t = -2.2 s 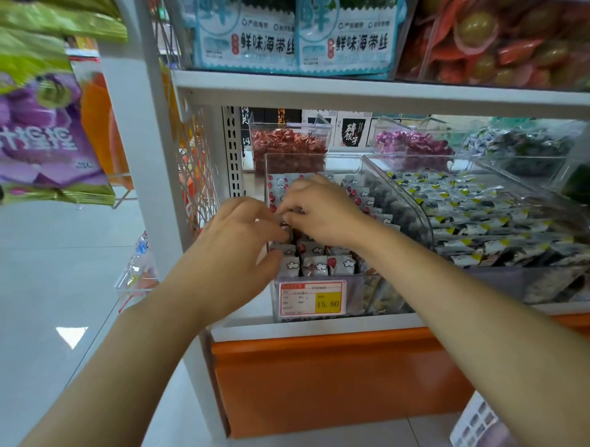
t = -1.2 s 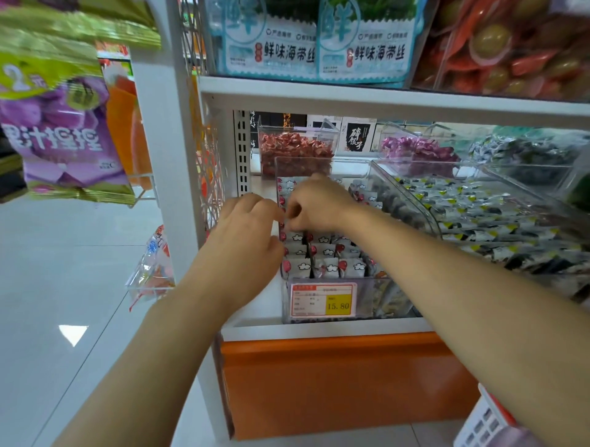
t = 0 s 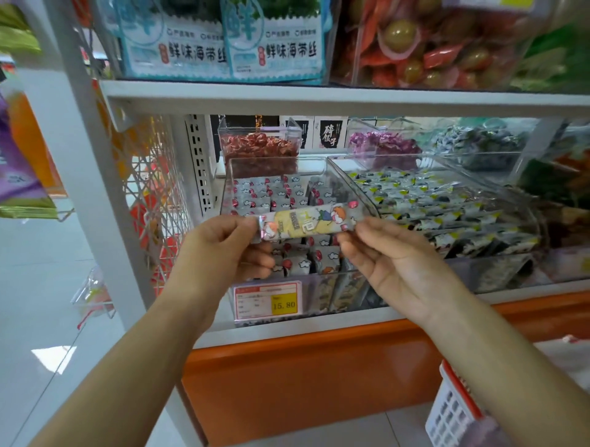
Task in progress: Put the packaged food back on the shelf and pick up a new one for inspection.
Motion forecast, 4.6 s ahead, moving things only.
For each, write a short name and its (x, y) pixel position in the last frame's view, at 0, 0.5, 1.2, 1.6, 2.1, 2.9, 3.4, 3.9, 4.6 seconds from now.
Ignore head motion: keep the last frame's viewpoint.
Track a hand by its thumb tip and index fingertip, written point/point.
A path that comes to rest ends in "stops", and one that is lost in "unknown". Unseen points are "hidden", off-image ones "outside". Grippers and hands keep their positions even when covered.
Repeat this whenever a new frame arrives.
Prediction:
small cartoon-printed snack packet: (307, 221) (314, 221) (312, 239) (313, 251) (297, 261) (294, 222) (251, 198) hidden hidden
left hand: (252, 218)/(268, 229) (269, 238)/(276, 242) (279, 235)/(281, 217) (299, 238)/(290, 237) (271, 234)/(272, 251) (237, 198)/(242, 188) (254, 241)/(222, 189) (253, 244)/(221, 187) (235, 209)/(220, 172)
right hand: (355, 232)/(344, 222) (358, 228)/(357, 219) (338, 232)/(331, 222) (335, 226)/(332, 240) (323, 238)/(318, 244) (317, 226)/(316, 204) (241, 185)/(248, 167) (246, 187)/(240, 186) (331, 156)/(327, 158)

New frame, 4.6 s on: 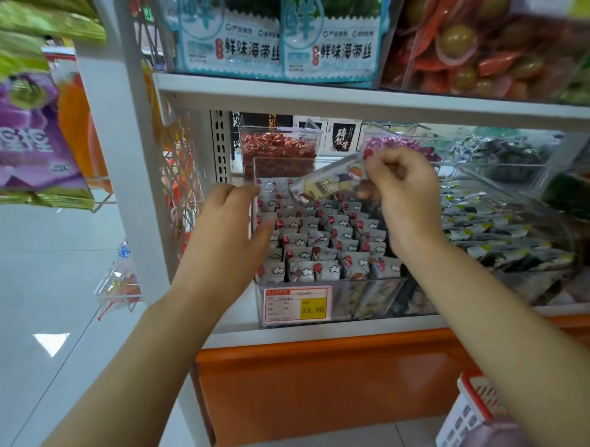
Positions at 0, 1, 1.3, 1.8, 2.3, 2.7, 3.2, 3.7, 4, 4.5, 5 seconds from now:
small cartoon-printed snack packet: (329, 182) (358, 229) (363, 233) (360, 246) (366, 259) (354, 266) (354, 229) (376, 209) (317, 179) hidden hidden
left hand: (271, 209)/(257, 171) (309, 239)/(312, 236) (313, 245)/(318, 237) (328, 240)/(332, 220) (342, 249)/(339, 237) (326, 237)/(318, 255) (315, 206)/(318, 220) (328, 214)/(286, 202) (329, 239)/(286, 225) (266, 224)/(242, 185) (273, 230)/(242, 194)
right hand: (370, 160)/(366, 162) (400, 241)/(397, 223) (416, 222)/(407, 225) (390, 243)/(381, 226) (388, 234)/(386, 252) (376, 242)/(372, 257) (373, 239)/(370, 219) (378, 204)/(394, 191) (319, 172)/(334, 165) (265, 212)/(264, 218) (259, 184)/(258, 185)

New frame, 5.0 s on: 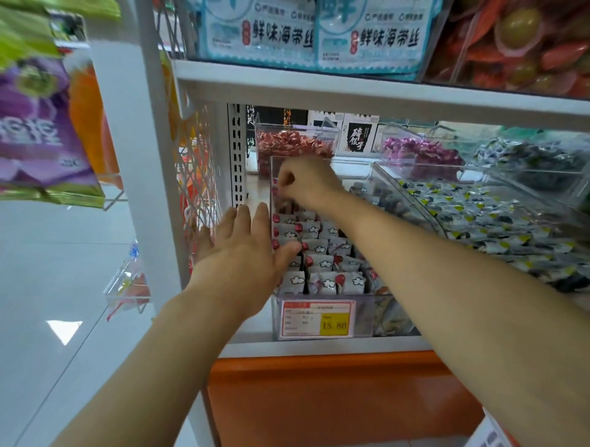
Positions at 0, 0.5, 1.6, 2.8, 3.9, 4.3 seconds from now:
small cartoon-printed snack packet: hidden (385, 195) (420, 240) (411, 272) (376, 199) (296, 184)
left hand: (293, 236)/(261, 195) (348, 215)/(320, 186) (383, 244)/(397, 228) (394, 237)/(393, 259) (312, 221)/(285, 177) (299, 236)/(264, 186)
right hand: (278, 184)/(276, 185) (434, 180)/(433, 181) (461, 245)/(453, 229) (424, 247)/(436, 269) (388, 193)/(402, 186) (281, 184)/(291, 169)

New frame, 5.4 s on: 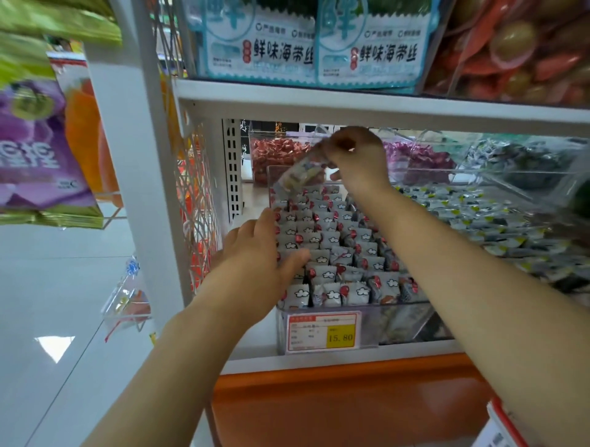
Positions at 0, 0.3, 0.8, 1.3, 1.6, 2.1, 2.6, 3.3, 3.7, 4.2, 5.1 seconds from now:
small cartoon-printed snack packet: (303, 172) (371, 214) (391, 249) (412, 241) (406, 242) (398, 250) (407, 273) (394, 284) (402, 283) (368, 231) hidden
left hand: (307, 243)/(274, 197) (333, 233)/(312, 201) (333, 236)/(350, 252) (372, 258)/(383, 269) (363, 263)/(369, 259) (373, 260)/(360, 239) (393, 276)/(395, 245) (383, 263)/(369, 270) (372, 268)/(384, 255) (323, 202)/(324, 200) (307, 242)/(276, 192)
right hand: (325, 141)/(325, 143) (419, 196)/(415, 200) (448, 261)/(448, 250) (454, 240)/(456, 243) (451, 247)/(451, 235) (428, 252)/(424, 233) (435, 247)/(432, 265) (418, 252)/(414, 266) (425, 264)/(422, 273) (390, 233)/(391, 207) (290, 177)/(282, 178)

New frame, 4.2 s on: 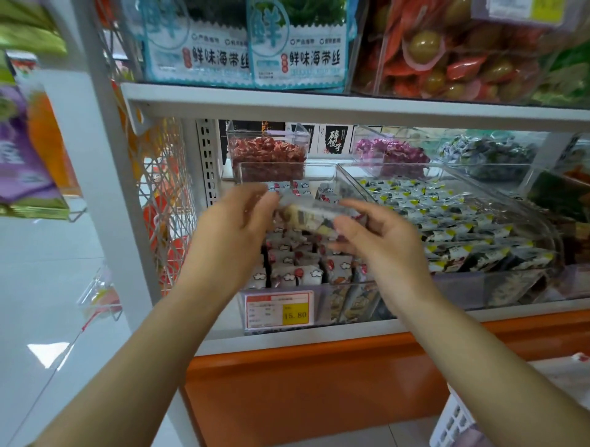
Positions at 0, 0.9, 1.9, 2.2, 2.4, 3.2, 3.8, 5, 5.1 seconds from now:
small cartoon-printed snack packet: hidden hidden (341, 226) (352, 233) (340, 232) (356, 237) (355, 255) (351, 215) (357, 197)
left hand: (274, 191)/(278, 191) (269, 231)/(242, 186) (304, 231)/(299, 228) (300, 227)/(312, 240) (286, 221)/(299, 241) (313, 240)/(325, 242) (321, 247)/(329, 233) (305, 212)/(303, 211) (311, 205)/(293, 190)
right hand: (335, 219)/(339, 196) (262, 173)/(255, 173) (387, 212)/(383, 216) (393, 236)/(392, 231) (385, 245)/(385, 234) (397, 229)/(396, 232) (383, 235)/(377, 246) (373, 214)/(373, 206) (372, 195)/(375, 191)

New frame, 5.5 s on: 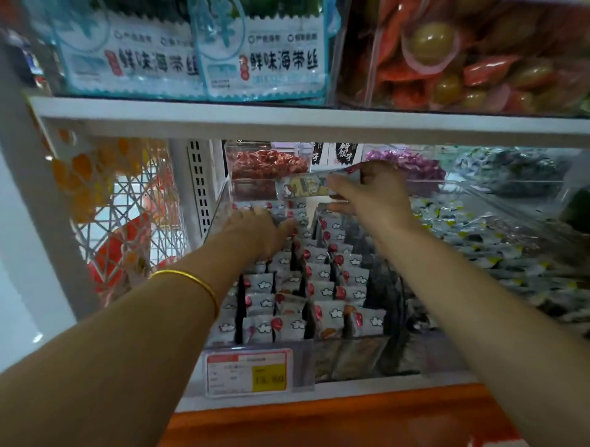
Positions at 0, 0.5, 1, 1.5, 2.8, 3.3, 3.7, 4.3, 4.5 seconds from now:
small cartoon-printed snack packet: (316, 183) (262, 189) hidden hidden hidden hidden hidden hidden hidden
small cartoon-printed snack packet: hidden hidden hidden hidden (340, 284) (341, 285) (338, 293) (326, 306) (323, 318)
left hand: (296, 218)/(269, 221) (296, 234)/(257, 219) (248, 247)/(221, 205) (248, 242)/(226, 213) (270, 265)/(284, 296) (283, 287)/(287, 290) (316, 321)/(303, 264) (297, 308)/(296, 280) (296, 314)/(289, 311)
right hand: (327, 174)/(338, 178) (268, 174)/(277, 171) (241, 212)/(236, 217) (242, 198)/(244, 197) (406, 286)/(399, 282) (401, 259)/(387, 262) (382, 272)/(361, 258) (355, 276)/(359, 308) (349, 281)/(351, 306)

